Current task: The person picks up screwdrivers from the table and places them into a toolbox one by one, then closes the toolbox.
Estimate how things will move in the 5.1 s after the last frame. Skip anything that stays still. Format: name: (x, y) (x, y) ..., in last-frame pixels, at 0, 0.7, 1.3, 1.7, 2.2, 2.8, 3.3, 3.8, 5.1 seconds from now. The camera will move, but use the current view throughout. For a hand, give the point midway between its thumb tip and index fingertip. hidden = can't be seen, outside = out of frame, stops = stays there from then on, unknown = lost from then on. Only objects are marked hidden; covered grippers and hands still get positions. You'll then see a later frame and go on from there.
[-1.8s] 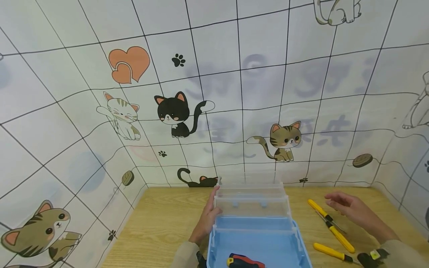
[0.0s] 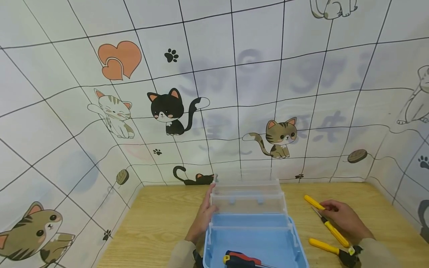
yellow-handled screwdriver: (322, 208) (323, 206) (323, 205) (324, 204) (327, 201) (320, 193) (309, 188) (300, 185) (273, 190)
right hand: (323, 207) (324, 204) (326, 203) (327, 202) (331, 199) (323, 192) (312, 186) (303, 184) (276, 191)

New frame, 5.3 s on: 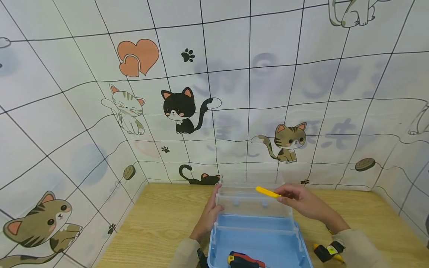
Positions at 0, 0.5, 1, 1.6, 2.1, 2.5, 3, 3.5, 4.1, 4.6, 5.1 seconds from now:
yellow-handled screwdriver: (278, 196) (267, 205) (259, 216) (260, 219) (260, 223) stops
right hand: (278, 198) (269, 207) (261, 217) (260, 221) (260, 224) (261, 224) (261, 224) (261, 224) (261, 223) (262, 221) (267, 218)

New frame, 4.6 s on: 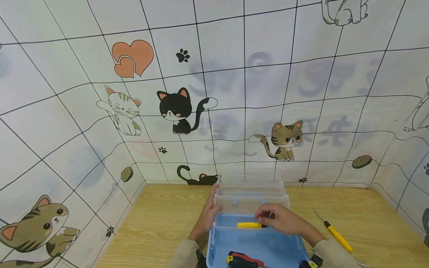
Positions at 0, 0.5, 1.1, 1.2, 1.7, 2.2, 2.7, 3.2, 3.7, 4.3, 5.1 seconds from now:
right hand: (260, 220) (265, 217) (276, 210) (279, 208) (296, 201) (311, 204) (320, 209) (328, 213) (334, 219) (333, 225) (331, 227)

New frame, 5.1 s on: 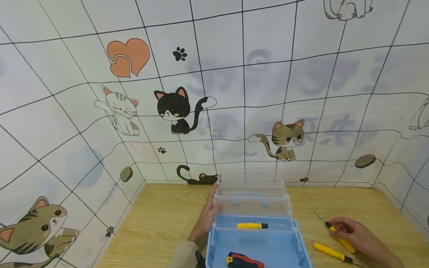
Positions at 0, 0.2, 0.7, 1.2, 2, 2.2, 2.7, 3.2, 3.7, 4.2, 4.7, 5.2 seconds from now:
yellow-handled screwdriver: (334, 230) (334, 230) (334, 230) (334, 230) (336, 226) (336, 225) (336, 226) (336, 225) (336, 221) (329, 211) (317, 207) (306, 206)
right hand: (332, 228) (332, 229) (332, 230) (332, 229) (337, 221) (337, 220) (336, 223) (335, 222) (336, 218) (329, 209) (317, 204) (306, 205)

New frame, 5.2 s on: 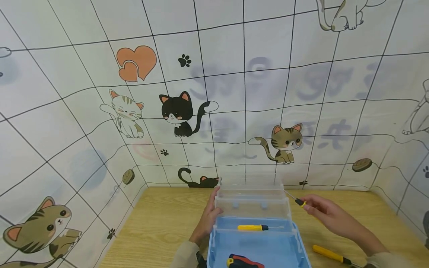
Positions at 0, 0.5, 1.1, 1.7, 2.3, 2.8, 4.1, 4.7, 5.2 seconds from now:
yellow-handled screwdriver: (305, 205) (292, 206) (278, 211) (272, 215) (266, 216) (263, 218) (260, 222) stops
right hand: (305, 205) (292, 206) (278, 211) (271, 215) (266, 216) (261, 219) (258, 223) stops

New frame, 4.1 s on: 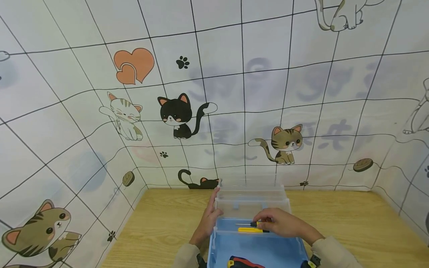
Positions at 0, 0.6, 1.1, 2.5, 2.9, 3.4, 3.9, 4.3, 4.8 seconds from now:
right hand: (258, 225) (258, 225) (258, 225) (259, 224) (260, 224) (266, 219) (280, 212) (292, 212) (307, 216)

